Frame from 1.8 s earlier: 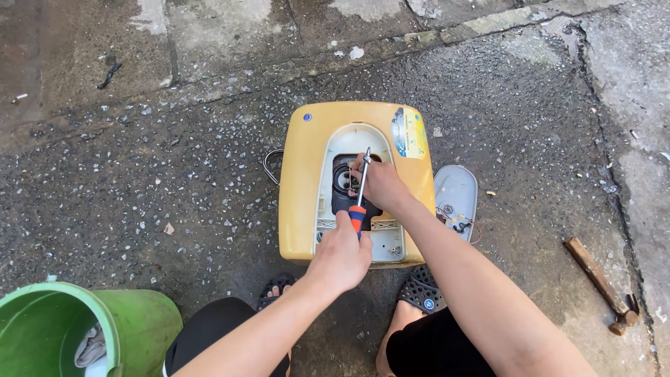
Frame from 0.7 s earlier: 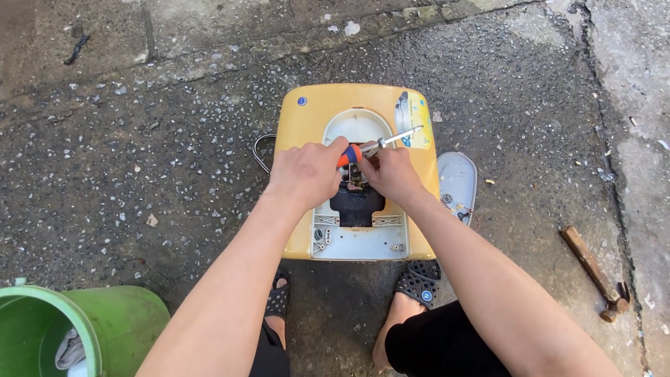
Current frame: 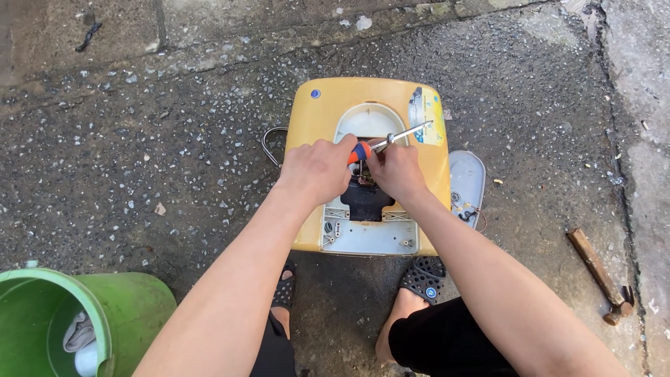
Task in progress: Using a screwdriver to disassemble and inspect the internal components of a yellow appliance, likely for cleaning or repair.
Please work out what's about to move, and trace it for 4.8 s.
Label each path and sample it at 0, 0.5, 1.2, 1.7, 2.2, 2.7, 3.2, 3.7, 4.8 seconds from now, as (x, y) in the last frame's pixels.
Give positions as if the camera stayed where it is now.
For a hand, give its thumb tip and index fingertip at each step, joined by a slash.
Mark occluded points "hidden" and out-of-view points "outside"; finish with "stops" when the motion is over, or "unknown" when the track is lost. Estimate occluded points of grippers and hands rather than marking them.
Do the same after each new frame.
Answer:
screwdriver with orange and blue handle: (371, 148) (368, 151) (362, 158) (339, 137) (338, 134) (322, 131) (320, 124) (316, 140) (342, 127)
small metal wrench: (381, 147) (382, 147) (381, 147) (381, 146) (375, 148) (363, 147) (360, 151) (388, 151) (384, 160)
left hand: (338, 169)/(344, 151) (339, 173)/(341, 157) (341, 183)/(336, 166) (308, 140)/(316, 128) (304, 130)/(325, 126) (297, 132)/(296, 126) (303, 116)/(304, 108) (292, 146)/(298, 131) (335, 159)/(343, 161)
right hand: (369, 151)/(379, 166) (372, 152)/(369, 152) (375, 156)/(368, 150) (366, 148)/(376, 166) (363, 172)/(376, 158) (370, 186)/(428, 140) (370, 185)/(428, 139) (368, 184)/(428, 140) (395, 160)/(399, 159)

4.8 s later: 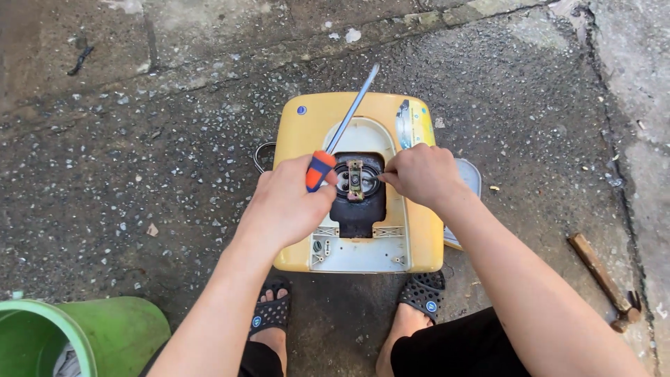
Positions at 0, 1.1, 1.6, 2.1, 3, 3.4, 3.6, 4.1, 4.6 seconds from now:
screwdriver with orange and blue handle: (329, 153) (335, 158) (333, 166) (339, 170) (340, 170) (341, 167) (329, 175) (300, 195) (357, 191)
small metal wrench: (378, 177) (373, 169) (380, 169) (391, 163) (384, 168) (372, 171) stops
left hand: (323, 186)/(331, 187) (316, 191)/(323, 191) (315, 200)/(323, 198) (316, 201)/(323, 198) (318, 197)/(316, 197) (315, 194)/(314, 198) (302, 195)/(302, 203) (268, 214)/(284, 218) (353, 211)/(344, 210)
right hand: (389, 177)/(393, 175) (379, 176)/(383, 160) (364, 176)/(366, 180) (372, 165)/(370, 169) (367, 169)/(366, 173) (362, 172)/(367, 180) (360, 172)/(367, 184) (362, 175)/(371, 190) (359, 178)/(360, 180)

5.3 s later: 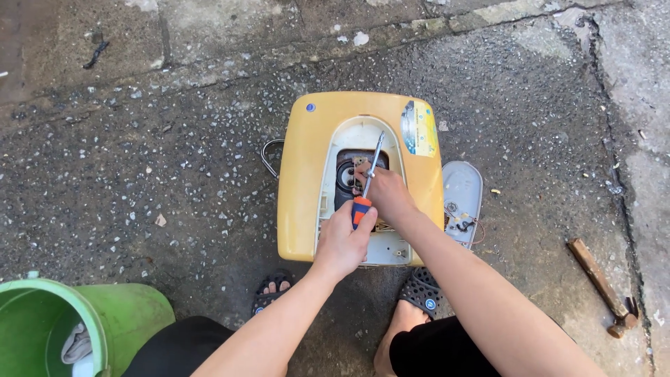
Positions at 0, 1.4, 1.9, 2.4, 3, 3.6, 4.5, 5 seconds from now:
screwdriver with orange and blue handle: (364, 197) (370, 150) (365, 157) (351, 165) (349, 174) (372, 187) (367, 150) (362, 148)
small metal wrench: (370, 175) (382, 157) (383, 161) (372, 169) (370, 169) (375, 168) (371, 158) (376, 156)
left hand: (369, 211)/(368, 225) (356, 162)/(349, 151) (349, 172)/(347, 160) (335, 174)/(332, 167) (339, 189)/(326, 184) (378, 206)/(362, 202) (351, 163)/(342, 157) (343, 159)/(342, 154)
right hand: (359, 185)/(361, 183) (376, 172)/(378, 170) (374, 173)/(377, 168) (368, 177)/(368, 176) (367, 177)/(367, 174) (363, 174)/(364, 174) (366, 173)/(371, 169) (366, 172)/(367, 167)

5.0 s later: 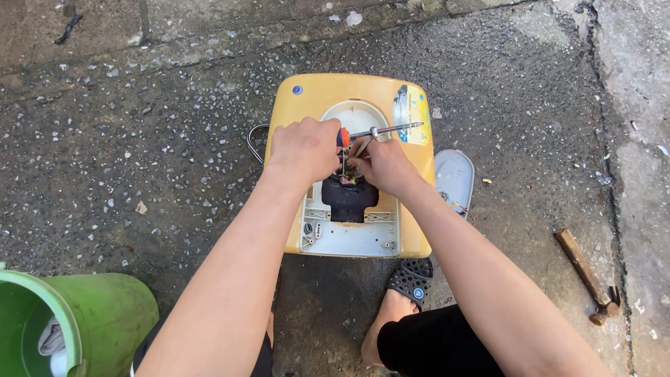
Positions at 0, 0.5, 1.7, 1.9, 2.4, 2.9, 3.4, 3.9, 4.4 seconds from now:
screwdriver with orange and blue handle: (350, 136) (343, 151) (344, 169) (357, 175) (355, 151) (347, 137) (344, 154) (347, 165) (329, 146)
small metal wrench: (364, 145) (359, 157) (362, 167) (369, 163) (370, 140) (365, 146) (373, 162) (365, 153) (362, 144)
left hand: (330, 147)/(328, 141) (325, 158)/(323, 150) (325, 181)/(319, 166) (352, 197)/(346, 190) (345, 168)/(335, 154) (329, 149)/(325, 138) (326, 158)/(320, 148) (348, 181)/(330, 173) (331, 165)/(310, 155)

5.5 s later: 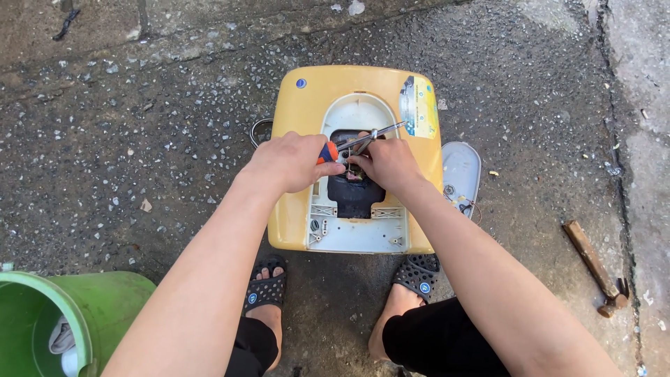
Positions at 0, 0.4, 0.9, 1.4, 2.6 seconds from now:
screwdriver with orange and blue handle: (337, 149) (338, 154) (339, 152) (339, 149) (349, 141)
left hand: (342, 168)/(318, 161) (342, 171)/(320, 167) (344, 170)/(322, 163) (344, 165)/(319, 159) (351, 159)/(328, 149)

